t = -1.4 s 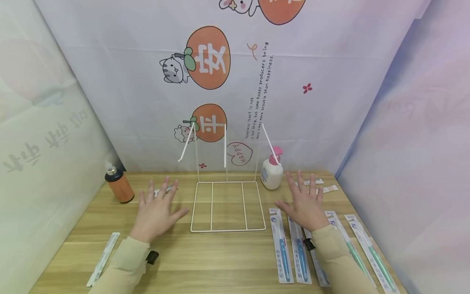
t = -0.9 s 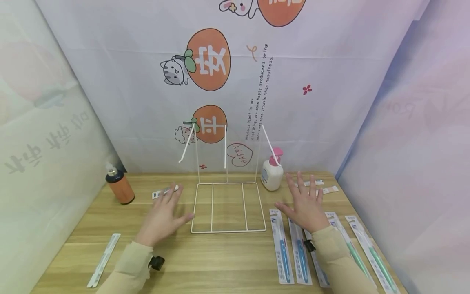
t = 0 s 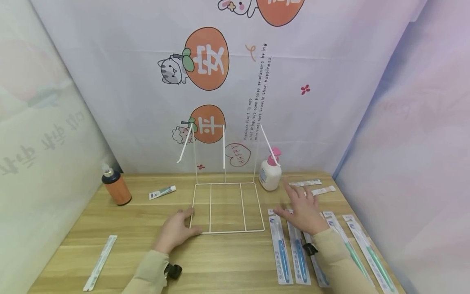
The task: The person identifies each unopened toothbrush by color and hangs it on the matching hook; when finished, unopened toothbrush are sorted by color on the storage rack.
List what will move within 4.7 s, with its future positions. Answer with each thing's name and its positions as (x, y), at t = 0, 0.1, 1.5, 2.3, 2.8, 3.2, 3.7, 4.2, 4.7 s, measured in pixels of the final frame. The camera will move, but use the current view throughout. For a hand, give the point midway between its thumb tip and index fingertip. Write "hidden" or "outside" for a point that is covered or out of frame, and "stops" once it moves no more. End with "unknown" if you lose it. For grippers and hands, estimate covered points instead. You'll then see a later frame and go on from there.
packaged blue toothbrush: (280, 247) (280, 247) (280, 247) (248, 207) (226, 197) (225, 193) (224, 168) (224, 156) (223, 153)
right hand: (284, 196) (282, 202) (278, 220) (254, 191) (228, 184) (227, 181) (227, 156) (227, 143) (226, 139)

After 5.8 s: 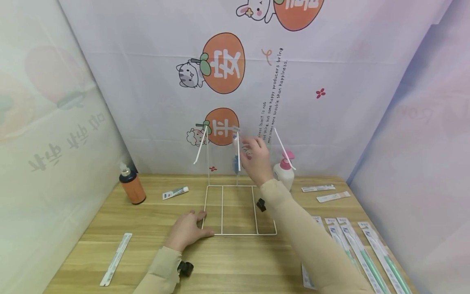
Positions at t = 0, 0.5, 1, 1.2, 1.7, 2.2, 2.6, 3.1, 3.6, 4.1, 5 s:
packaged blue toothbrush: (306, 275) (306, 275) (306, 275) (306, 275) (313, 254) (309, 252) (310, 249) (295, 232) (265, 215) (244, 203) (238, 179)
right hand: (246, 147) (273, 178) (304, 205) (308, 213) (308, 223) (307, 222) (305, 218) (294, 203) (267, 192) (247, 186) (243, 167)

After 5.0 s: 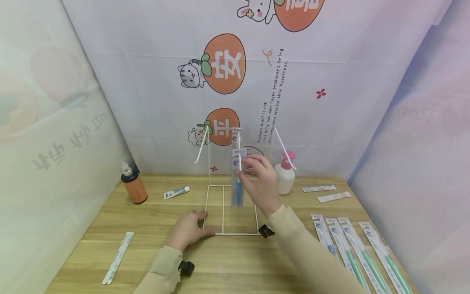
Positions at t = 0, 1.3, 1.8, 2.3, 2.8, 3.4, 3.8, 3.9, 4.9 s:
packaged blue toothbrush: (239, 178) (238, 162) (238, 162) (243, 160) stops
packaged blue toothbrush: (328, 247) (328, 247) (328, 247) (328, 247) (328, 247) (328, 247) (340, 260) (339, 259) (339, 251)
right hand: (244, 167) (243, 149) (243, 149) (247, 153) (273, 171) (314, 206) (322, 225) (322, 227) (320, 218)

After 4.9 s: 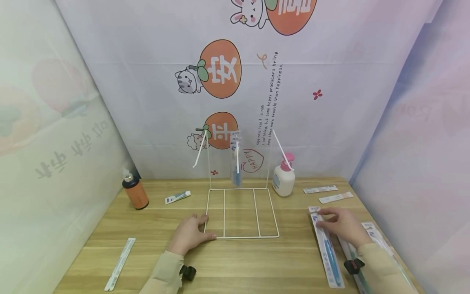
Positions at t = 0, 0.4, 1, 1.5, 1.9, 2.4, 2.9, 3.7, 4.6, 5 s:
packaged blue toothbrush: (326, 247) (308, 228) (260, 211) (240, 205) (236, 189) (236, 174) (235, 171) stops
right hand: (321, 219) (308, 201) (263, 189) (242, 187) (240, 177) (241, 163) (241, 159) (243, 162) (318, 198) (343, 217)

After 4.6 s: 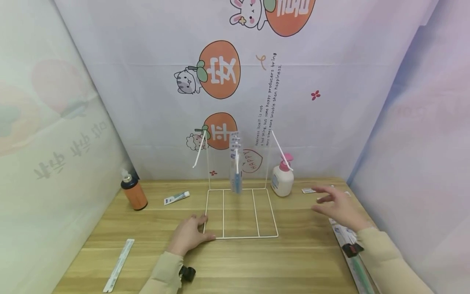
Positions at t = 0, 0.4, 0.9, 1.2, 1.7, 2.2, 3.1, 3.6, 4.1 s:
packaged green toothbrush: (353, 261) (353, 261) (349, 254) (350, 255) (349, 255) (345, 242) (302, 208) (288, 199) (278, 176)
right hand: (316, 197) (341, 216) (340, 226) (341, 231) (339, 229) (336, 213) (310, 191) (295, 185) (285, 163)

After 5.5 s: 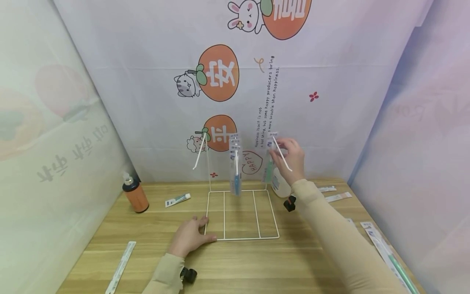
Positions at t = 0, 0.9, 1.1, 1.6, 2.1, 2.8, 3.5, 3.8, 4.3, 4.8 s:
packaged green toothbrush: (351, 223) (351, 223) (351, 223) (351, 223) (366, 248) (361, 247) (339, 217) (320, 211) (292, 203) (281, 185)
right hand: (277, 147) (303, 172) (322, 186) (355, 220) (357, 228) (352, 225) (334, 197) (320, 188) (298, 186) (287, 173)

